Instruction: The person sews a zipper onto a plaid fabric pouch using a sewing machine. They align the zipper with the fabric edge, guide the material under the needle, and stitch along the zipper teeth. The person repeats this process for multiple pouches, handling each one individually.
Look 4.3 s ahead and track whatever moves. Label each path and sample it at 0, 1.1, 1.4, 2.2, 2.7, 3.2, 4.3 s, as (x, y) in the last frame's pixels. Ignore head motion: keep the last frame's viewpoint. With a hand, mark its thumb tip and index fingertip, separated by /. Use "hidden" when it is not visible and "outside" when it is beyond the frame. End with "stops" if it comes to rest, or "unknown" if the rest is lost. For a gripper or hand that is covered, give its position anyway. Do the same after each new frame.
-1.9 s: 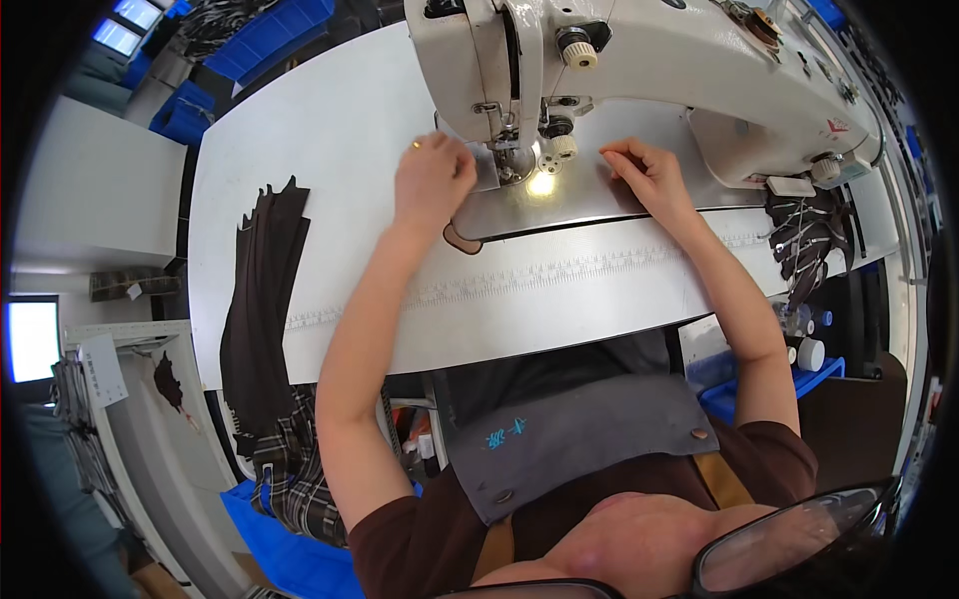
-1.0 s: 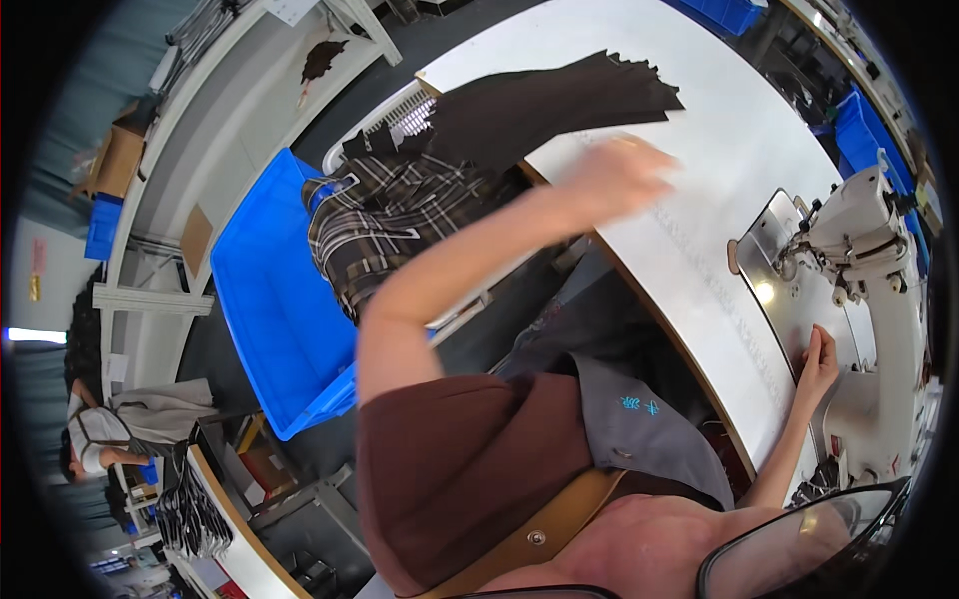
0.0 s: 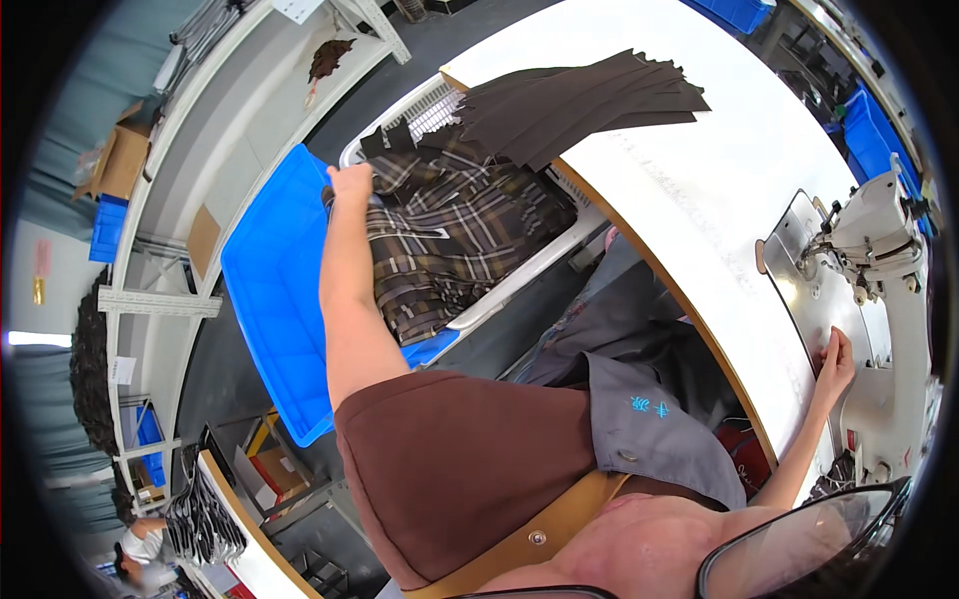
plaid fabric panel with slot: (382, 202) (824, 374) (841, 339) (862, 325) (765, 283) (772, 268) (780, 309)
left hand: (366, 188)/(362, 174) (824, 319)/(849, 289) (853, 215)/(860, 205) unknown
right hand: (835, 336)/(831, 329) (832, 317)/(854, 275) (830, 330)/(826, 307) (780, 299)/(773, 281) (739, 373)/(775, 333) (777, 303)/(782, 280) (815, 289)/(814, 288)

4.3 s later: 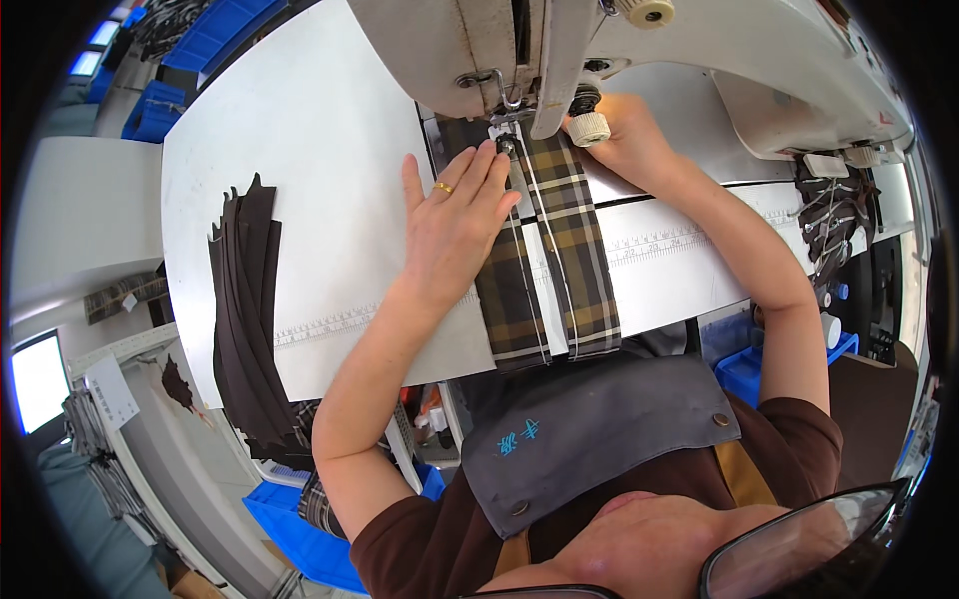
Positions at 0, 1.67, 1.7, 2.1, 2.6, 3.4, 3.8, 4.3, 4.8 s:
plaid fabric panel with slot: (539, 232) (545, 232) (546, 231) (552, 232) (520, 219) (533, 222) stops
brown metal-toothed zipper: hidden hidden hidden hidden hidden (645, 346) (570, 325) (567, 340) (571, 240)
left hand: (512, 196)/(504, 157) (515, 199)/(509, 159) (514, 199)/(508, 159) (499, 188)/(495, 156) (471, 182)/(469, 154) (606, 384)/(633, 359) (581, 369)/(599, 341) (591, 370)/(621, 355) (517, 255)/(526, 239)
right hand: (559, 118)/(557, 114) (557, 134)/(555, 128) (561, 129)/(560, 123) (607, 136)/(600, 94) (851, 205)/(853, 193) (689, 321)/(707, 313) (552, 274)/(511, 253) (582, 306)/(560, 297) (555, 158)/(547, 143)

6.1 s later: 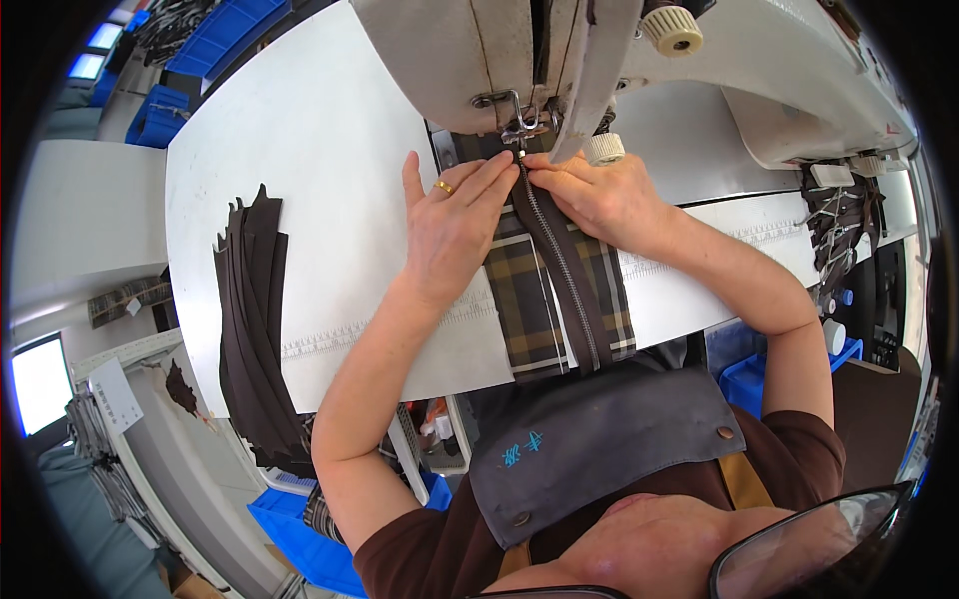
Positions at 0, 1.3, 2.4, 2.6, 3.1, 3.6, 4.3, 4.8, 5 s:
plaid fabric panel with slot: (547, 252) (528, 229) (538, 249) (543, 250) (570, 264) (583, 271) stops
dark brown fabric strip: hidden hidden (425, 340) (435, 348) (508, 289) (506, 286) stops
left hand: (498, 193)/(511, 168) (463, 228)/(466, 196) (444, 369)/(435, 336) (414, 410)/(438, 343) (488, 245)/(510, 196) (488, 202)/(516, 167) (490, 206)/(511, 170) (489, 205)/(508, 168) (497, 210)/(513, 166)
right hand: (552, 192)/(543, 178) (552, 186)/(539, 153) (541, 181)/(528, 153) (541, 182)/(534, 156) (542, 192)/(534, 164) (543, 195)/(536, 169) (540, 194)/(531, 165) stops

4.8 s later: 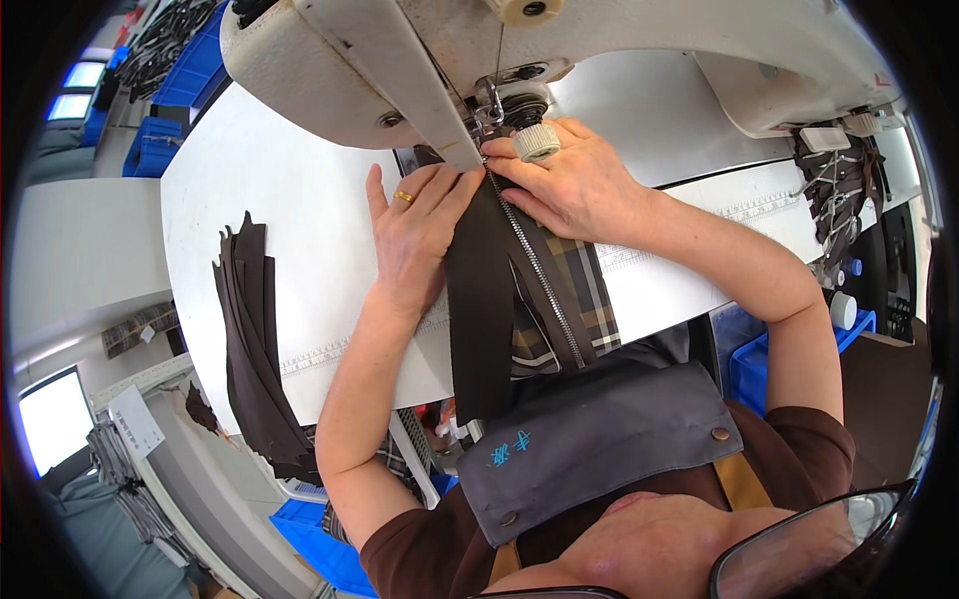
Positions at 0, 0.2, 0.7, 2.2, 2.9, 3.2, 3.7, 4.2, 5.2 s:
plaid fabric panel with slot: (562, 267) (562, 266) (561, 259) (554, 245) (556, 243) (555, 241) (560, 254) (556, 247) (557, 243)
left hand: (461, 209)/(474, 170) (469, 213)/(479, 167) (490, 222)/(488, 170) (495, 220)/(482, 163) (498, 214)/(485, 160) (499, 215)/(486, 159) (485, 223)/(487, 167) (475, 222)/(490, 168) (490, 218)/(490, 169)

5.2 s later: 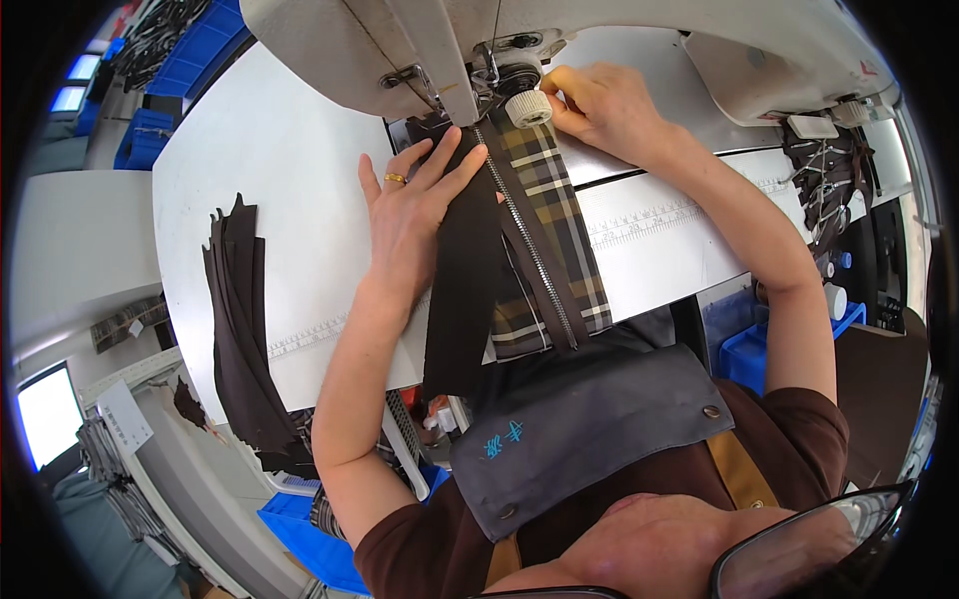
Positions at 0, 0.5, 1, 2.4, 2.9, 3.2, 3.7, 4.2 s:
brown metal-toothed zipper: (529, 240) (528, 235) (530, 237) (551, 248) (546, 249) (547, 250) (548, 251) (542, 261)
dark brown fabric strip: (466, 262) (469, 261) (475, 261) (483, 270) (489, 268) stops
left hand: (481, 199)/(483, 151) (489, 197)/(483, 147) (490, 196)/(483, 148) (500, 347)/(503, 314) (522, 343)/(525, 319) (524, 342)/(525, 318) (523, 345)/(524, 319) (514, 351)/(522, 318)
right hand: (549, 95)/(558, 93) (552, 92)/(556, 84) (522, 149)/(493, 131) (590, 329)/(561, 323) (568, 349)/(545, 333) (568, 348)/(545, 333) (570, 345)/(547, 333) (588, 363)/(573, 355)

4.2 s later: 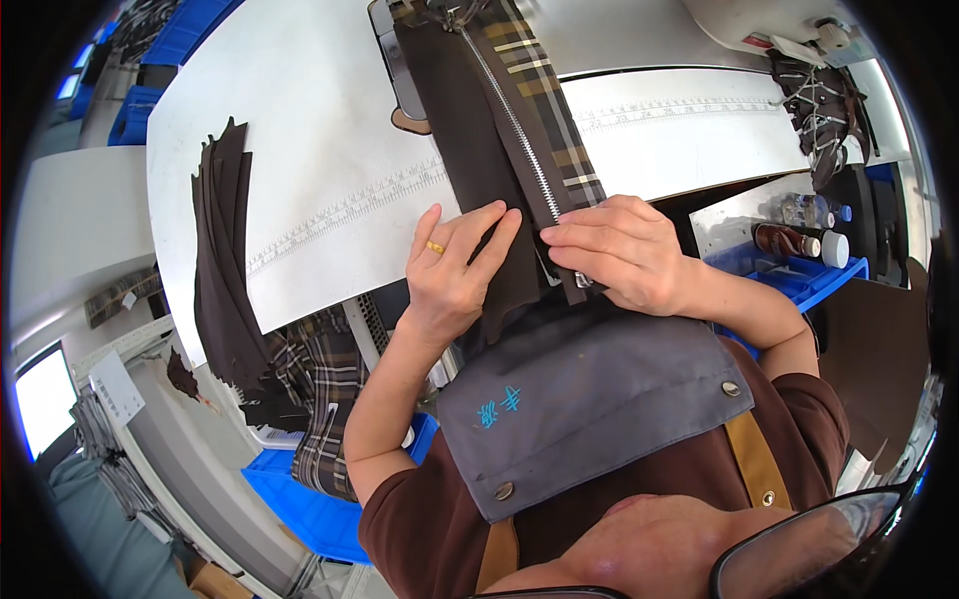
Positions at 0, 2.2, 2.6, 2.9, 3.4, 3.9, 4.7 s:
plaid fabric panel with slot: (545, 123) (532, 110) (533, 112) (532, 114) (529, 113) (530, 105) (524, 89)
brown metal-toothed zipper: (529, 150) (504, 134) (506, 144) (507, 142) (505, 137) (506, 134) (500, 122)
dark brown fabric strip: (477, 165) (473, 159) (480, 167) (480, 162) (478, 155) (478, 151) (473, 144)
left hand: (502, 252)/(510, 212) (483, 262)/(511, 221) (476, 86)/(487, 55) (480, 73)/(487, 45) (467, 103)/(456, 70) (468, 102)/(450, 67) (459, 100)/(454, 69)
right hand: (582, 263)/(565, 248) (559, 257)/(533, 217) (553, 261)/(529, 220) (554, 266)/(530, 223) (560, 259)/(532, 223) (563, 245)/(534, 221) (551, 239)/(523, 192)

